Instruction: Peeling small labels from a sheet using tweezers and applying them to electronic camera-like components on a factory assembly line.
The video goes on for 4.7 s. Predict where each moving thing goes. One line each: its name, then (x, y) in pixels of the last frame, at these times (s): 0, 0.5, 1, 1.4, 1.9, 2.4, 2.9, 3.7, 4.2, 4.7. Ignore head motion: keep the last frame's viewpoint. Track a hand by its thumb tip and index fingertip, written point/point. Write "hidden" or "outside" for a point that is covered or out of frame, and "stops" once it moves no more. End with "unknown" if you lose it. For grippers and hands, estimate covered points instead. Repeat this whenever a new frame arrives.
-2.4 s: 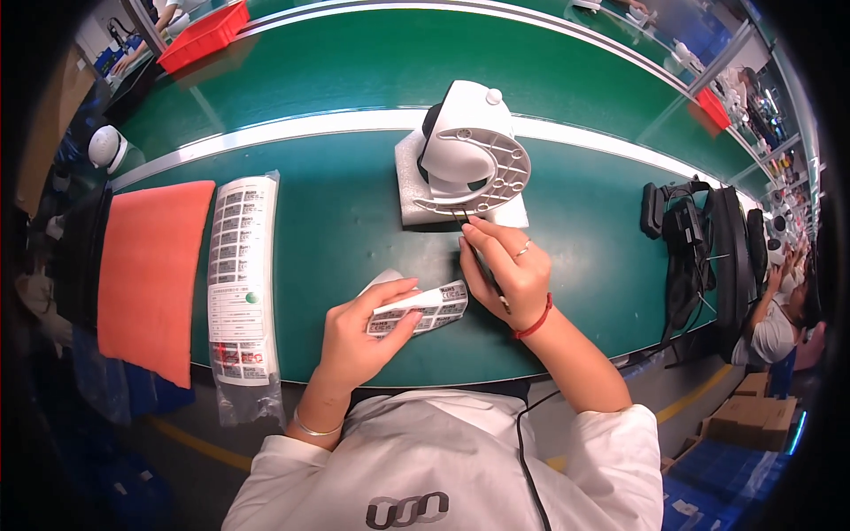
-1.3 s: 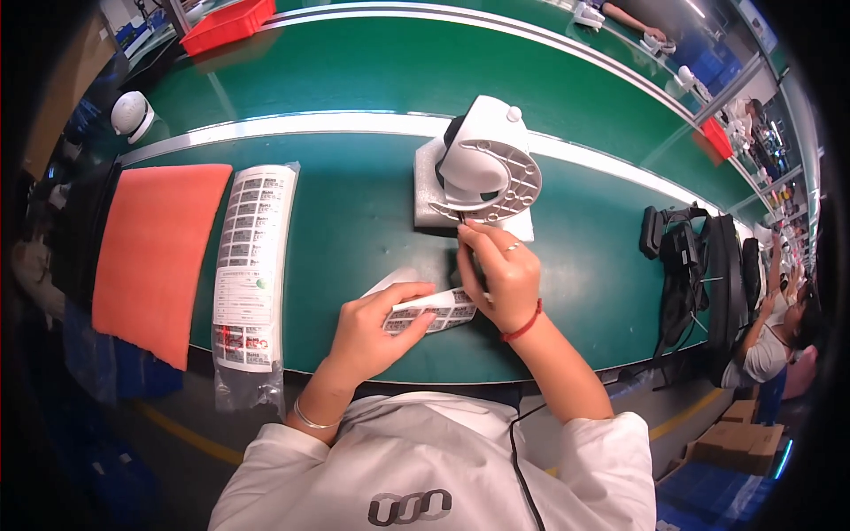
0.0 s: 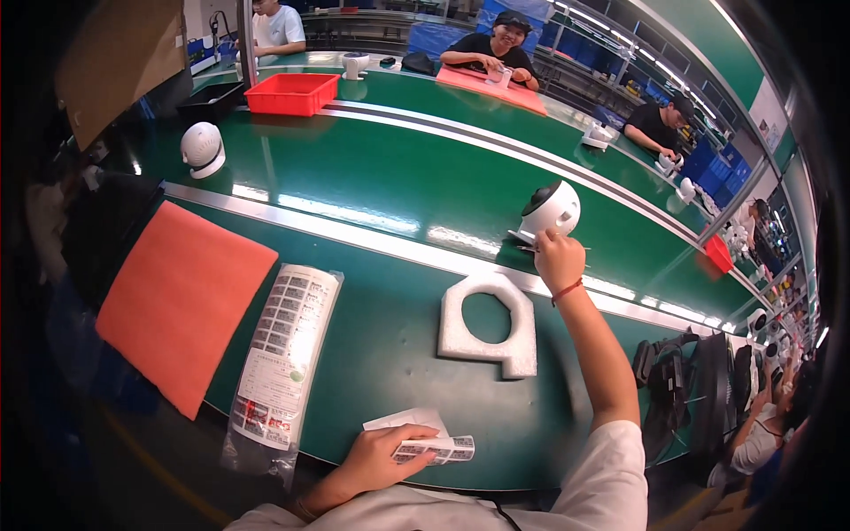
white dome camera with curved stand: (549, 215) (545, 226) (565, 239) (600, 268) stops
loose sheet of small labels: (428, 442) (425, 442) (427, 435) (460, 434) (510, 386) (497, 396) (491, 377) (496, 382) (508, 383) (579, 315)
black tweezers: hidden hidden (522, 286) (542, 331) (574, 417) (554, 428) hidden hidden hidden (656, 351)
left hand: (433, 455)/(433, 433) (429, 450)/(429, 430) (423, 441)/(421, 425) (455, 437)/(453, 419) outside unknown
right hand: (542, 244)/(542, 248) (526, 265)/(525, 256) (528, 287)/(532, 276) (526, 399)/(527, 368) (539, 394)/(551, 397) (528, 410)/(539, 415) (543, 406)/(548, 403) (532, 397)/(534, 398) (538, 403)/(543, 407) (626, 323)/(607, 291)

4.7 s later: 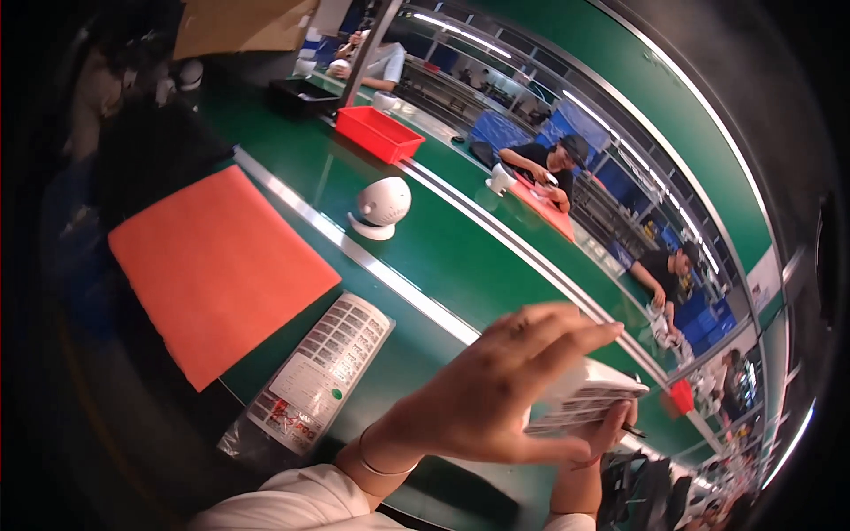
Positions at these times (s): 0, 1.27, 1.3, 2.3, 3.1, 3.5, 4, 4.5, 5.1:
loose sheet of small labels: (584, 400) (557, 333) (569, 344) (508, 458) (492, 457) (458, 445) (471, 450) (468, 455) (441, 458)
black tweezers: (631, 430) hidden hidden (558, 482) (543, 467) (545, 455) (547, 469) (548, 465) (505, 465)
left hand: (581, 443)/(617, 337) (577, 338)/(582, 317) (571, 335)/(578, 309) (502, 445)/(514, 437) (492, 445)/(498, 425) (461, 424)/(466, 392) (478, 435)/(473, 410) (475, 441)/(480, 413) (454, 434)/(477, 392)
right hand: (615, 409)/(607, 387) (551, 355)/(551, 342) (557, 368)/(561, 357) (531, 456)/(548, 445) (520, 456)/(524, 450) (537, 447)/(537, 449) (527, 466)/(543, 454) (527, 462)/(534, 455) (500, 458)/(505, 446)

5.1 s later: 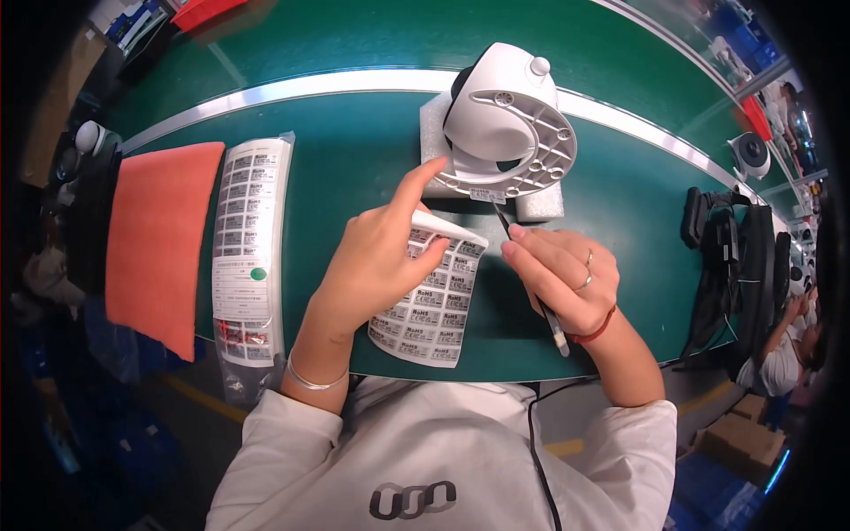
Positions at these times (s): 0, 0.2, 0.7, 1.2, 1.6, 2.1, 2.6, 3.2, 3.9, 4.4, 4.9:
white dome camera with curved stand: (509, 122) (509, 122) (509, 122) (509, 122) (509, 122) (509, 122) (548, 10) (575, 22) hidden hidden hidden
loose sheet of small labels: (429, 292) (431, 295) (430, 295) (431, 297) (433, 301) (436, 306) (439, 310) (463, 269) (501, 273) (506, 261) (501, 275)
black tweezers: (531, 279) (528, 273) (530, 262) (567, 224) (518, 263) (700, 244) (557, 55) (569, 75) (583, 260) (590, 259) (594, 256)
right hand: (524, 263)/(517, 245) (521, 254)/(514, 238) (521, 246)/(515, 231) (530, 227)/(535, 205) (511, 248)/(507, 230) (660, 195)/(650, 185) (538, 61)/(560, 56) (555, 71)/(560, 66) (543, 251)/(554, 215) (556, 243)/(564, 218) (562, 240)/(566, 217)

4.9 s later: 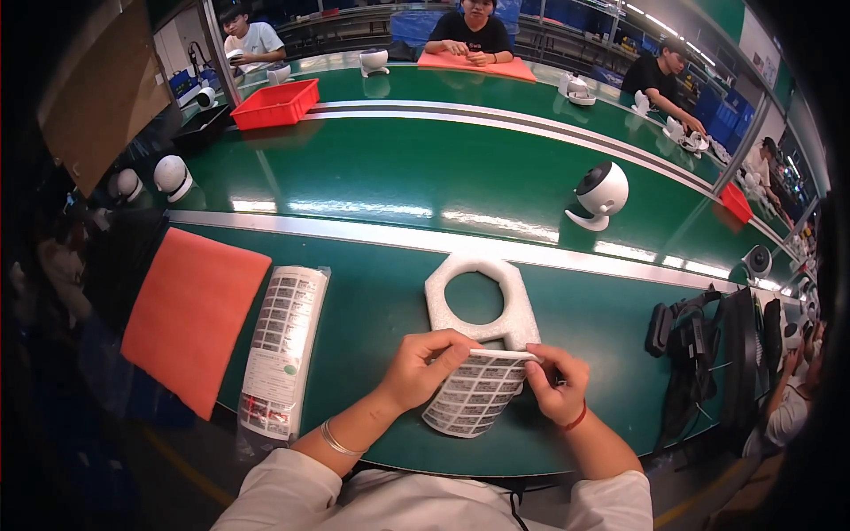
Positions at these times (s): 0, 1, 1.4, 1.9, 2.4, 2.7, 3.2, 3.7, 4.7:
loose sheet of small labels: (475, 390) (488, 412) (478, 390) (505, 399) (501, 394) (501, 383) (486, 378) (488, 383) (482, 391)
black tweezers: (552, 374) (554, 373) (554, 371) (577, 357) (571, 362) (559, 372) (552, 374) (548, 376) (547, 383)
left hand: (468, 350)/(475, 349) (490, 383)/(502, 364) (476, 346)/(482, 333) (485, 368)/(492, 334) (491, 375)/(493, 345) (485, 361)/(481, 338) (486, 359)/(484, 346) (489, 368)/(485, 355) (480, 362)/(482, 353)
right hand: (527, 365)/(529, 347) (527, 364)/(528, 358) (526, 361)/(529, 359) (546, 347)/(546, 358) (541, 352)/(539, 352) (529, 366)/(535, 340) (518, 372)/(526, 363) (517, 371)/(525, 360) (518, 373)/(523, 370)

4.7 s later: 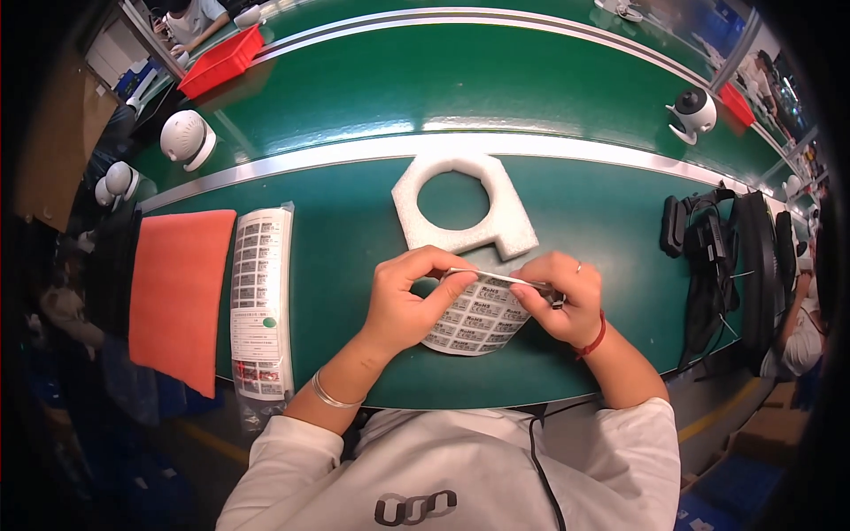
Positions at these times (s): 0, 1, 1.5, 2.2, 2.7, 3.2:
white dome camera with curved stand: (187, 139) (187, 139) (187, 139) (187, 139) (221, 114) (402, 193)
loose sheet of small labels: (477, 312) (477, 318) (490, 299) (406, 376) (386, 373) (418, 364)
black tweezers: (552, 296) (550, 299) (568, 276) (253, 162) (265, 127) (506, 176)
left hand: (470, 278)/(470, 266) (487, 296)/(490, 281) (485, 281)/(489, 258) (393, 358)/(390, 337) (383, 363)/(381, 345) (399, 344)/(400, 337)
right hand: (516, 286)/(522, 282) (511, 295)/(521, 292) (530, 269)/(533, 268) (252, 170)/(245, 150) (271, 120)/(284, 106) (494, 199)/(501, 178)

